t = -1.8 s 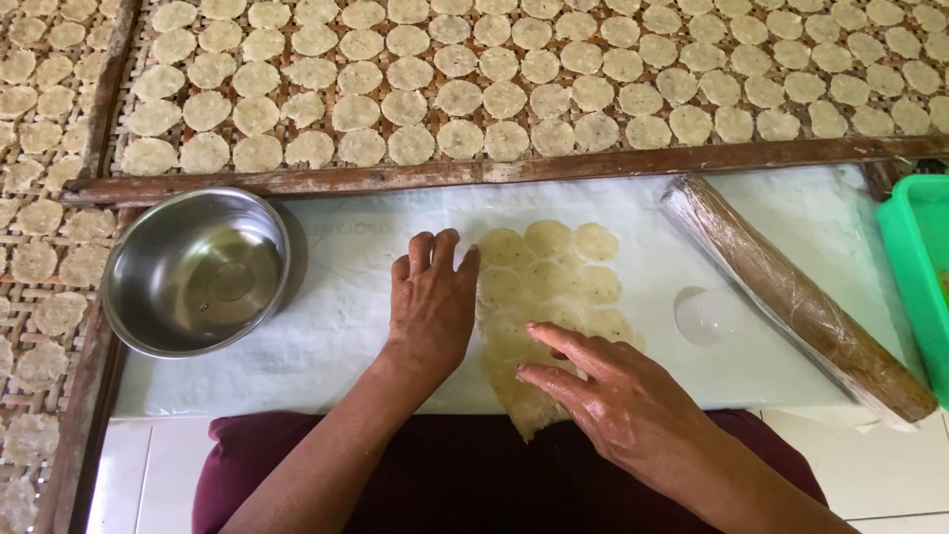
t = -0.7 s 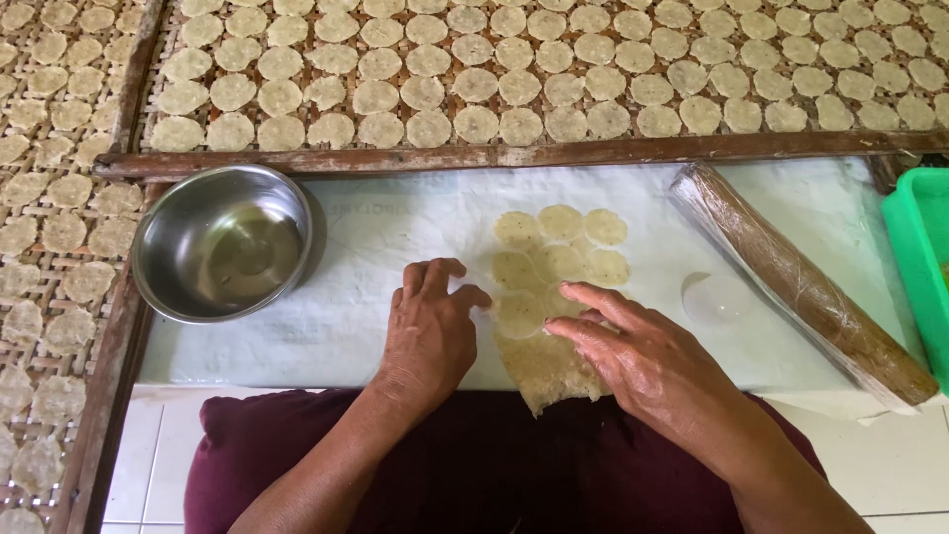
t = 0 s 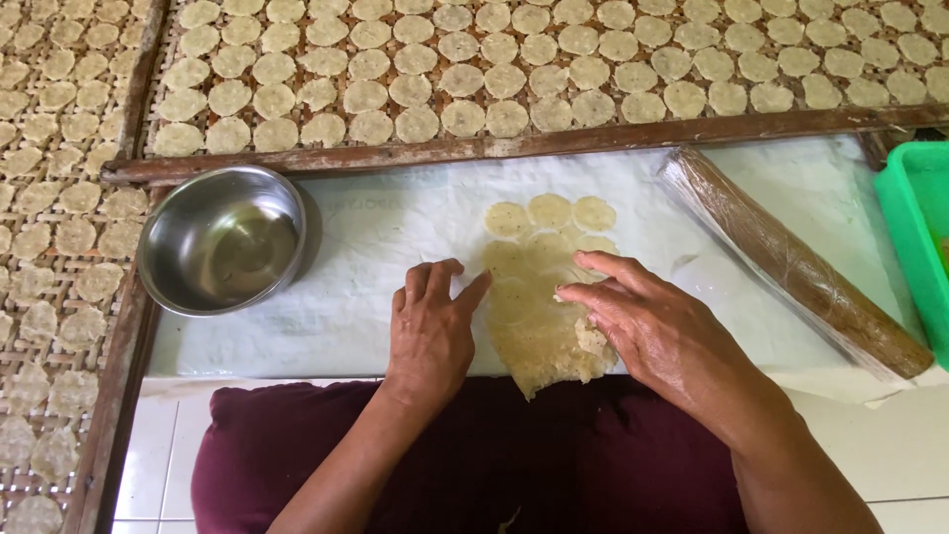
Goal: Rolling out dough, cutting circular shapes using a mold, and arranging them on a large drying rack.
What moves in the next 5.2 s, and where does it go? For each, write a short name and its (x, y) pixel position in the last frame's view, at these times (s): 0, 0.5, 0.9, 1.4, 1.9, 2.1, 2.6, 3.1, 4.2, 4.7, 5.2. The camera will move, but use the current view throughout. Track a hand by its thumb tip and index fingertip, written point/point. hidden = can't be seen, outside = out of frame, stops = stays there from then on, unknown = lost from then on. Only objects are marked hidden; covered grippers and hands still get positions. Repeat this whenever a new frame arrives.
leftover dough trimmings: (552, 353) (552, 353) (552, 353) (552, 353) (552, 353) (553, 350) (565, 346) (583, 355) (573, 362) stops
left hand: (449, 319)/(485, 276) (465, 344)/(475, 322) (480, 321)/(465, 299) (471, 336)/(469, 316) (480, 335)/(473, 316) (502, 349)/(495, 341) (525, 370)/(530, 355) (540, 381)/(566, 331) (362, 212)/(375, 183) (372, 223)/(388, 198) (377, 221)/(391, 202)
right hand: (594, 321)/(565, 292) (598, 321)/(570, 292) (591, 321)/(561, 293) (597, 325)/(565, 296) (596, 325)/(567, 294) (597, 325)/(566, 294) (606, 323)/(572, 291) (619, 310)/(573, 281) (570, 253)/(512, 245) (605, 228)/(549, 217) (626, 243)/(579, 239)

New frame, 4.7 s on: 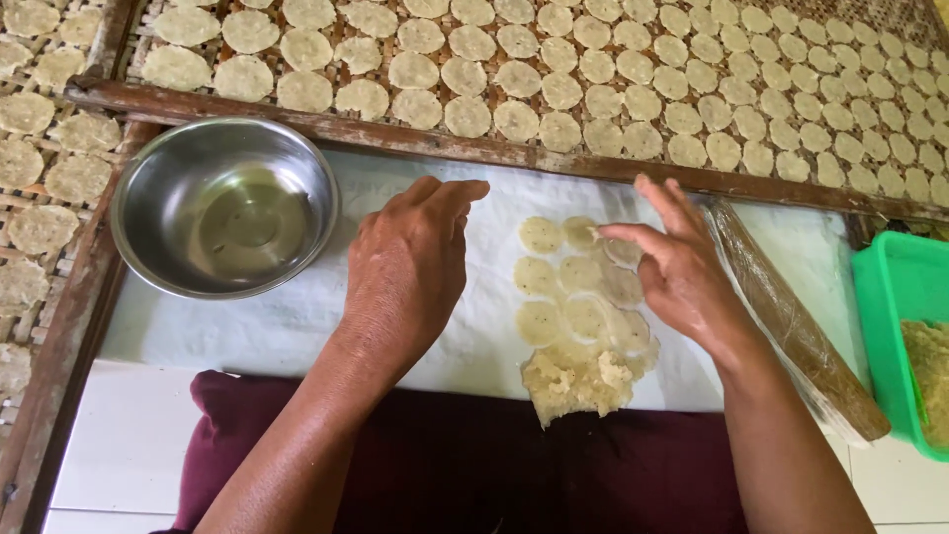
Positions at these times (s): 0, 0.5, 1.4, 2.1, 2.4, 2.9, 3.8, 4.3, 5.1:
left hand: (457, 216)/(479, 190) (462, 215)/(481, 195) (467, 224)/(482, 203) (471, 229)/(487, 205) (473, 228)/(488, 208) (473, 229)/(488, 209) (478, 234)/(491, 211) stops
right hand: (654, 262)/(602, 239) (668, 280)/(624, 266) (664, 283)/(620, 255) (647, 277)/(616, 262) (645, 276)/(613, 254) (653, 278)/(622, 271) (670, 272)/(639, 259) (641, 273)/(610, 257) (623, 277)/(609, 254)

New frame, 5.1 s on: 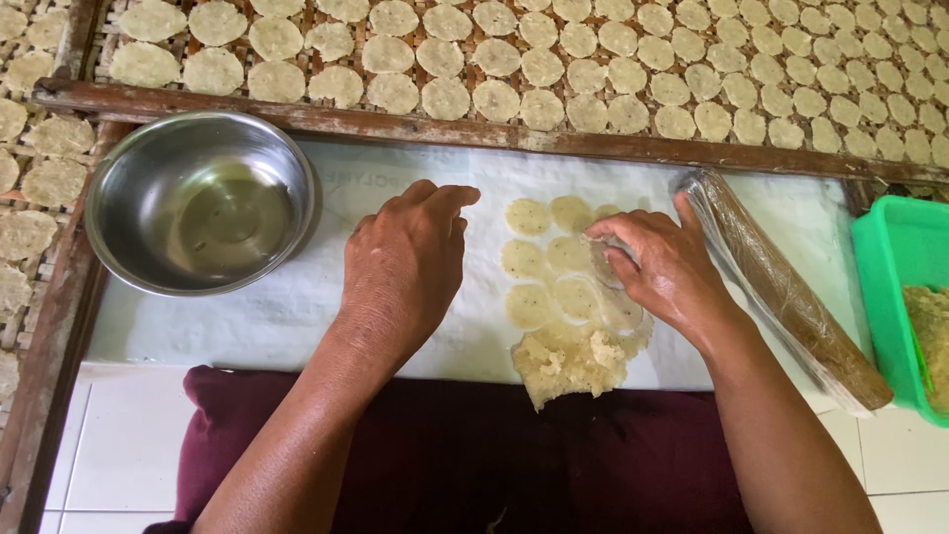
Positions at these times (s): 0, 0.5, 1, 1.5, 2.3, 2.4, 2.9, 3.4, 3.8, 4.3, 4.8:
right hand: (609, 258)/(594, 235) (613, 246)/(600, 226) (626, 240)/(604, 219) (642, 223)/(630, 197) (621, 380)/(581, 342) (628, 382)/(589, 345) (621, 362)/(588, 340) (638, 366)/(602, 345) (639, 366)/(611, 368) (622, 286)/(569, 271) (612, 291)/(566, 276)

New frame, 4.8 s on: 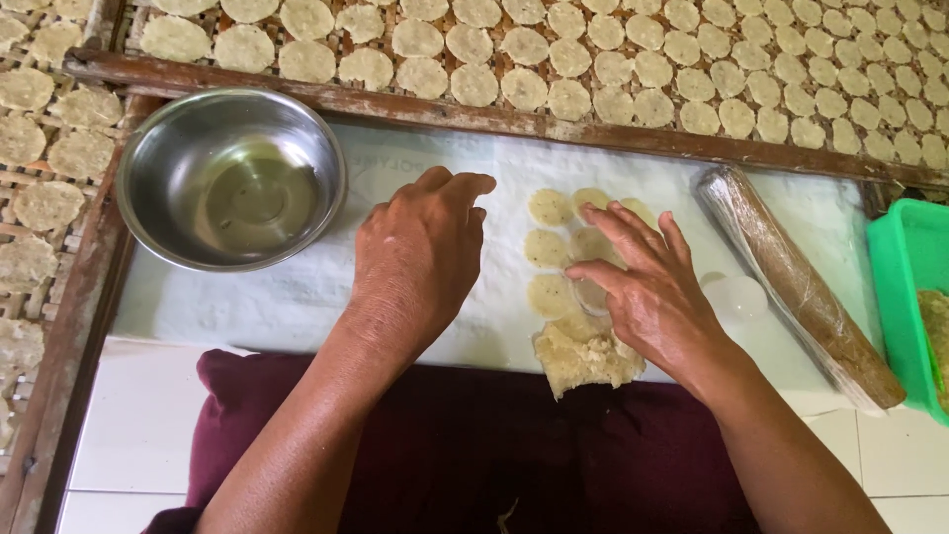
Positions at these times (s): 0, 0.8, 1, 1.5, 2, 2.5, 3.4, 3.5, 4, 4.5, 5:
left hand: (474, 215)/(481, 188) (475, 219)/(483, 193) (477, 221)/(488, 193) (482, 223)/(489, 197) (485, 223)/(495, 196) (486, 222)/(492, 197) (493, 219)/(502, 195) stops
right hand: (618, 294)/(573, 278) (599, 312)/(587, 299) (611, 339)/(599, 324) (648, 381)/(611, 346) (686, 340)/(633, 311) (700, 315)/(653, 297) (702, 286)/(646, 270) (687, 290)/(630, 274) (671, 295)/(619, 276) (668, 304)/(623, 269) (678, 306)/(641, 287)

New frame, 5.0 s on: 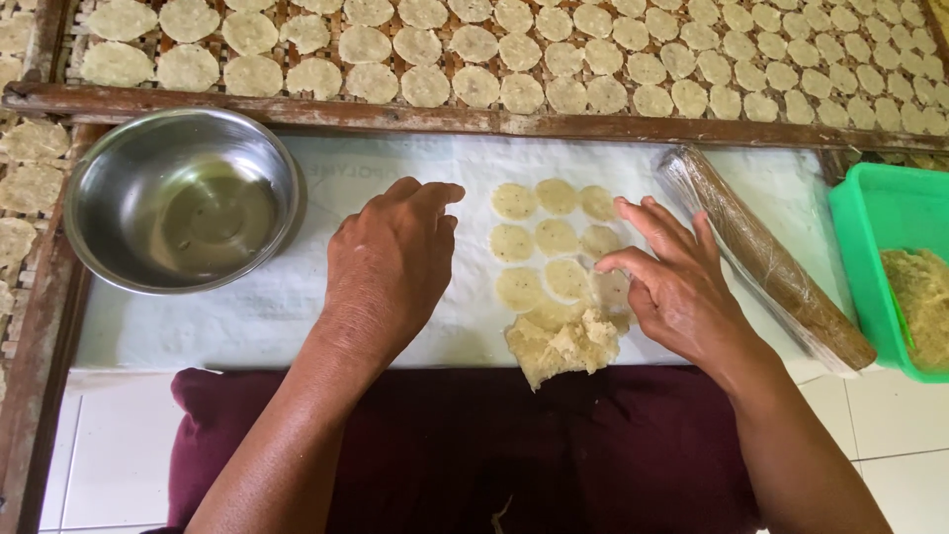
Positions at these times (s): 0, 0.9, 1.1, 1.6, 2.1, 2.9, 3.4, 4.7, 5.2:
left hand: (445, 222)/(453, 197) (448, 223)/(455, 200) (450, 225)/(457, 201) (451, 226)/(456, 203) (458, 222)/(465, 200) (459, 227)/(466, 201) stops
right hand: (642, 286)/(604, 271) (661, 266)/(633, 250) (641, 273)/(615, 255) (628, 341)/(584, 335) (597, 293)/(568, 272) (613, 311)/(590, 290) (598, 294)/(594, 280) (683, 323)/(646, 297) (660, 345)/(626, 314)

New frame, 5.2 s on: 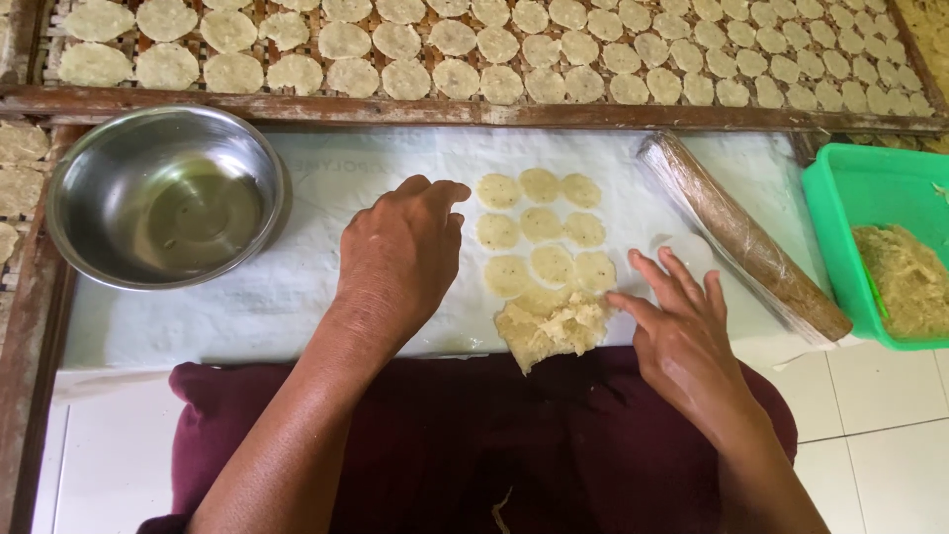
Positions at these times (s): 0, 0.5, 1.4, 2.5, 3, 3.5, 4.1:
leftover dough trimmings: (553, 326) (546, 328) (549, 318) (592, 311) (662, 346) (742, 173) (722, 176)
left hand: (452, 221)/(458, 198) (452, 221)/(458, 198) (454, 225)/(460, 195) (456, 226)/(462, 198) (456, 223)/(462, 195) (430, 194)/(435, 171) (417, 302)/(394, 293)
right hand: (648, 329)/(614, 301) (591, 326)/(575, 321) (506, 368)/(497, 322) (584, 338)/(617, 303) (691, 359)/(697, 313) (783, 199)/(772, 169) (659, 234)/(662, 213)

